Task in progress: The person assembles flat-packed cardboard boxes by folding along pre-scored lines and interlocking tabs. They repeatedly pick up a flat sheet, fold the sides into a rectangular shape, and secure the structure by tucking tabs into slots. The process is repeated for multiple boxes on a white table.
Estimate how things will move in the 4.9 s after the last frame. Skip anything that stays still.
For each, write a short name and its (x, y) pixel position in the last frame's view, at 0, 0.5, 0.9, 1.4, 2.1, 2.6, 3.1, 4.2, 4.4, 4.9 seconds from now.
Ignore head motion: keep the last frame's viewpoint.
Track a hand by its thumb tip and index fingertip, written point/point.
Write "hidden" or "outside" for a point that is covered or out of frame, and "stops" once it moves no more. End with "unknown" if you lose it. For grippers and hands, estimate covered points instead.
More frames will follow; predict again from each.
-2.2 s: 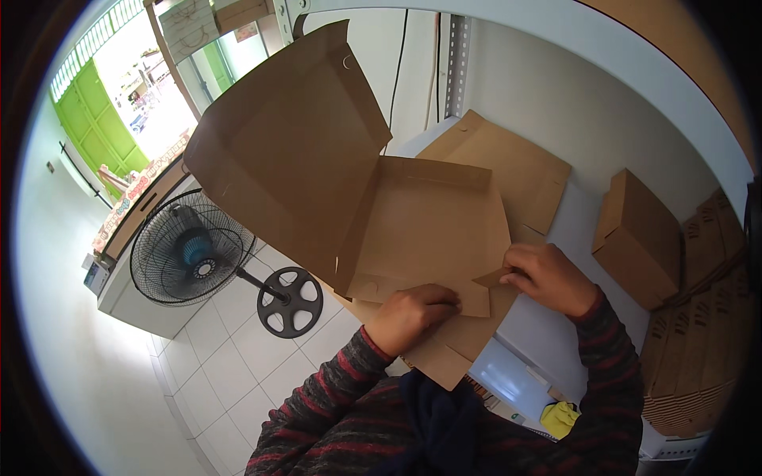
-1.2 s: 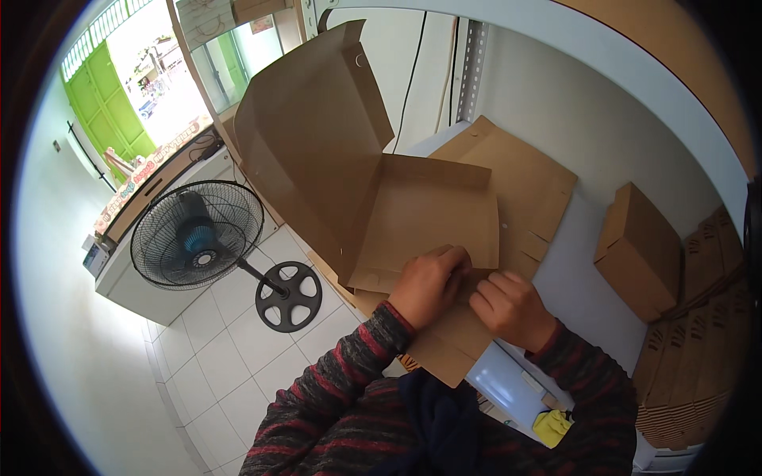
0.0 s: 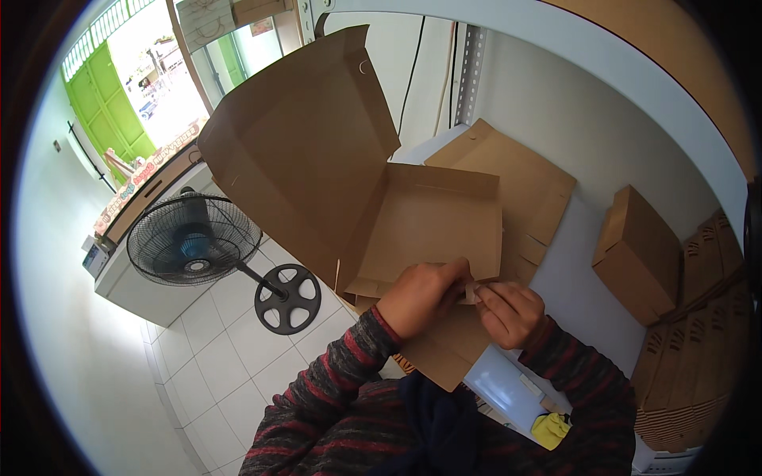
brown cardboard box with hinged lid: (369, 206) (363, 206) (362, 204) (364, 207) (362, 210) (428, 190) (492, 216) (497, 210) (497, 207) (506, 210)
left hand: (457, 286)/(461, 280) (464, 297)/(464, 278) (454, 292)/(460, 283) (459, 287)/(459, 279) (468, 281)/(466, 275) (408, 302)/(422, 270) (373, 275)/(392, 246) (405, 288)/(401, 282) (420, 298)/(419, 291) (424, 295)/(432, 282)
right hand: (482, 303)/(489, 305) (482, 292)/(489, 292) (478, 290)/(484, 287) (477, 288)/(482, 290) (480, 288)/(482, 289) (550, 241)/(551, 245) (614, 215)/(619, 214) (533, 254)/(543, 216) (478, 319)/(479, 290) (477, 311)/(477, 304)

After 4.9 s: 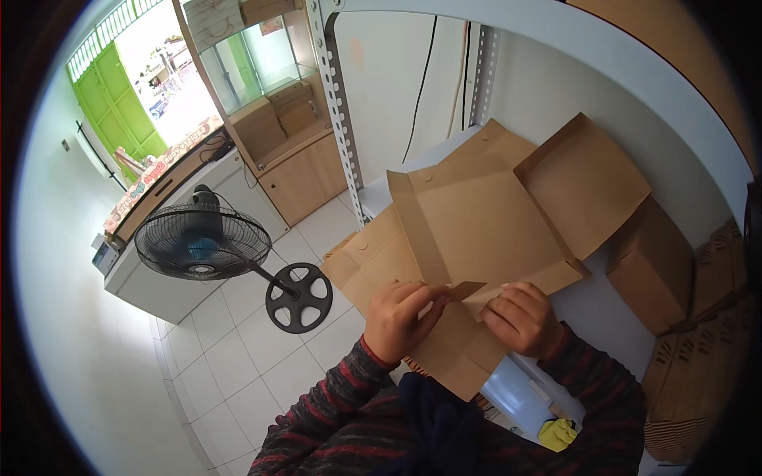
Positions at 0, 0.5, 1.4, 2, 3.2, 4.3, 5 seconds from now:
left hand: (438, 301)/(446, 289) (441, 305)/(457, 292) (458, 311)/(469, 302) (458, 322)/(471, 308) (457, 317)/(460, 313) (428, 277)/(435, 258) (445, 269)/(451, 263)
right hand: (490, 318)/(491, 312) (485, 324)/(483, 321) (485, 320)/(496, 332) (484, 321)/(484, 317) (480, 314)/(485, 307) (546, 316)/(555, 278) (567, 269)/(562, 269)

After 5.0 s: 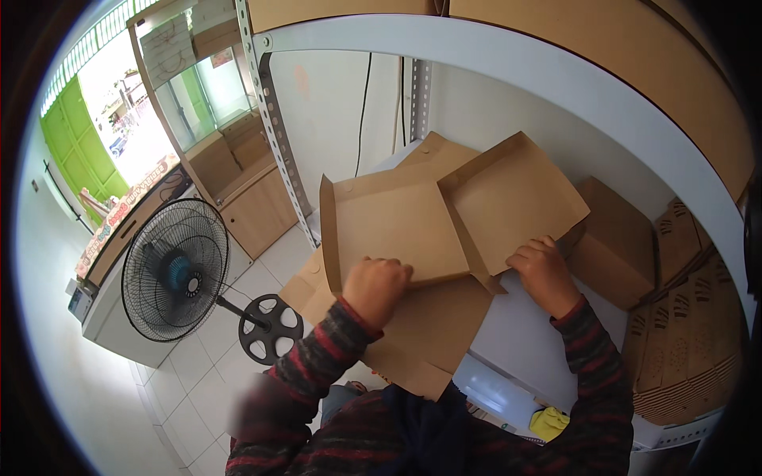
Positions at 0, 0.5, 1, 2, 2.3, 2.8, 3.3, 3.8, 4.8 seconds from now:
brown cardboard box with hinged lid: (452, 223) (411, 223) (414, 222) (414, 219) (418, 218) (411, 230) (418, 234) stops
left hand: (397, 282)/(403, 276) (361, 280)/(374, 256) (427, 284)/(432, 276) (416, 265)/(413, 262) (429, 255)/(425, 255) (449, 297)/(444, 297) (453, 287)/(453, 287) (449, 289)/(451, 289) (457, 306)/(454, 291)
right hand: (519, 265)/(515, 266) (474, 291)/(465, 285) (478, 290)/(470, 284) (479, 287)/(471, 282) (479, 290)/(473, 283) (469, 320)/(461, 309) (473, 311)/(469, 303) (471, 307)/(467, 298) (472, 297)/(475, 280)

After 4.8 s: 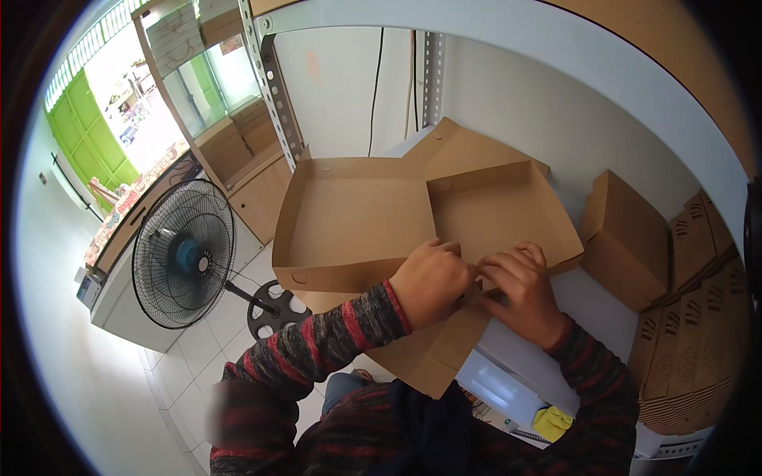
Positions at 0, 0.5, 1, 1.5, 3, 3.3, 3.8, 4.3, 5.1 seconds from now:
brown cardboard box with hinged lid: (430, 226) (437, 231) (441, 232) (474, 212) (408, 208) (370, 211) (366, 238) stops
left hand: (465, 299)/(462, 284) (466, 290)/(456, 288) (459, 300)/(469, 272) (320, 225)/(307, 202) (321, 214)/(336, 208) (319, 266)/(329, 252) (317, 343)/(308, 329) (445, 335)/(466, 321) (446, 334)/(466, 321)
right hand: (481, 291)/(484, 273) (483, 292)/(490, 289) (494, 294)/(498, 291) (581, 208)/(584, 214) (571, 217)/(565, 178) (539, 240)/(556, 186) (511, 314)/(494, 302) (514, 298)/(493, 298) (496, 287)/(499, 278)

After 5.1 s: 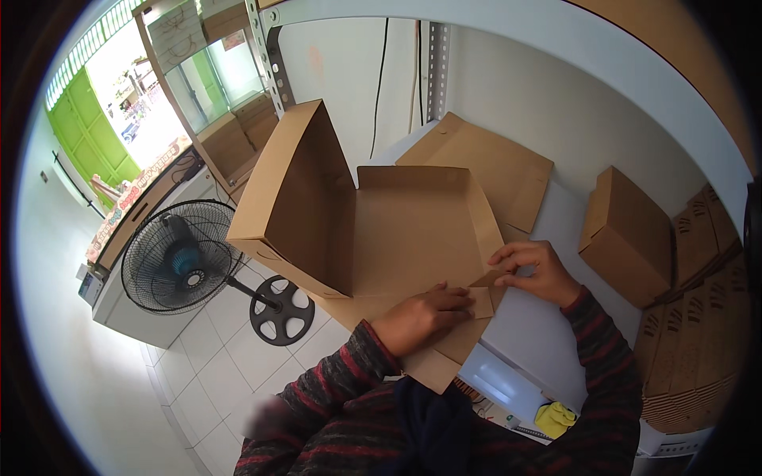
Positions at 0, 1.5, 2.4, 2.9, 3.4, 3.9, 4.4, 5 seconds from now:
brown cardboard box with hinged lid: (367, 232) (366, 228) (362, 229) (359, 228) (372, 224) (412, 214) (422, 210) (452, 214)
left hand: (451, 328)/(470, 315) (463, 288)/(469, 281) (462, 302)/(466, 287) (457, 293)/(458, 285) (318, 278)/(280, 227) (268, 227)/(293, 217) (359, 286)/(349, 264) (301, 273)/(329, 271)
right hand: (500, 282)/(503, 272) (489, 304)/(498, 307) (486, 291)/(490, 286) (477, 293)/(483, 288) (500, 274)/(502, 267) (577, 212)/(580, 204) (533, 227)/(562, 187) (531, 228)/(539, 205)

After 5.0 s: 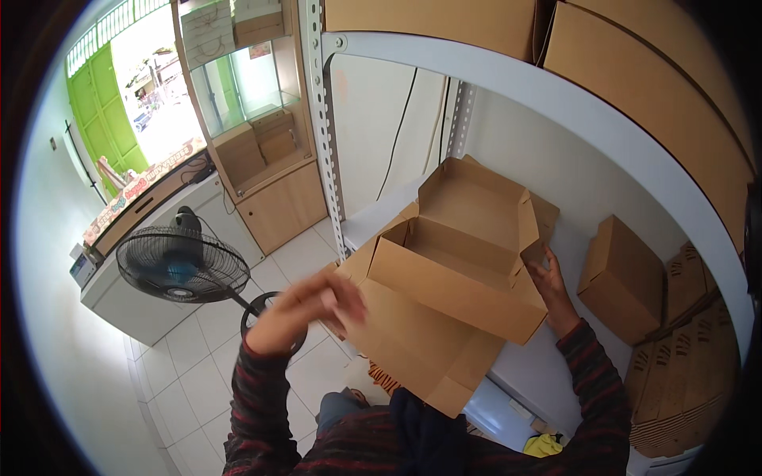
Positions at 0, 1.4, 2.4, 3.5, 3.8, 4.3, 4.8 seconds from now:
brown cardboard box with hinged lid: (462, 252) (458, 245) (464, 284) (431, 243) (425, 245) stops
left hand: (335, 297)/(355, 297) (383, 229)/(392, 218) (387, 316)/(395, 312) (443, 336)/(431, 328) (443, 328)/(432, 311) (438, 328)/(430, 317) (342, 252)/(331, 243)
right hand: (534, 270)/(541, 248) (524, 233)/(522, 220) (507, 268)/(518, 238) (453, 318)/(443, 270) (444, 317)/(442, 269) (439, 323)/(436, 276) (432, 334)/(436, 285)

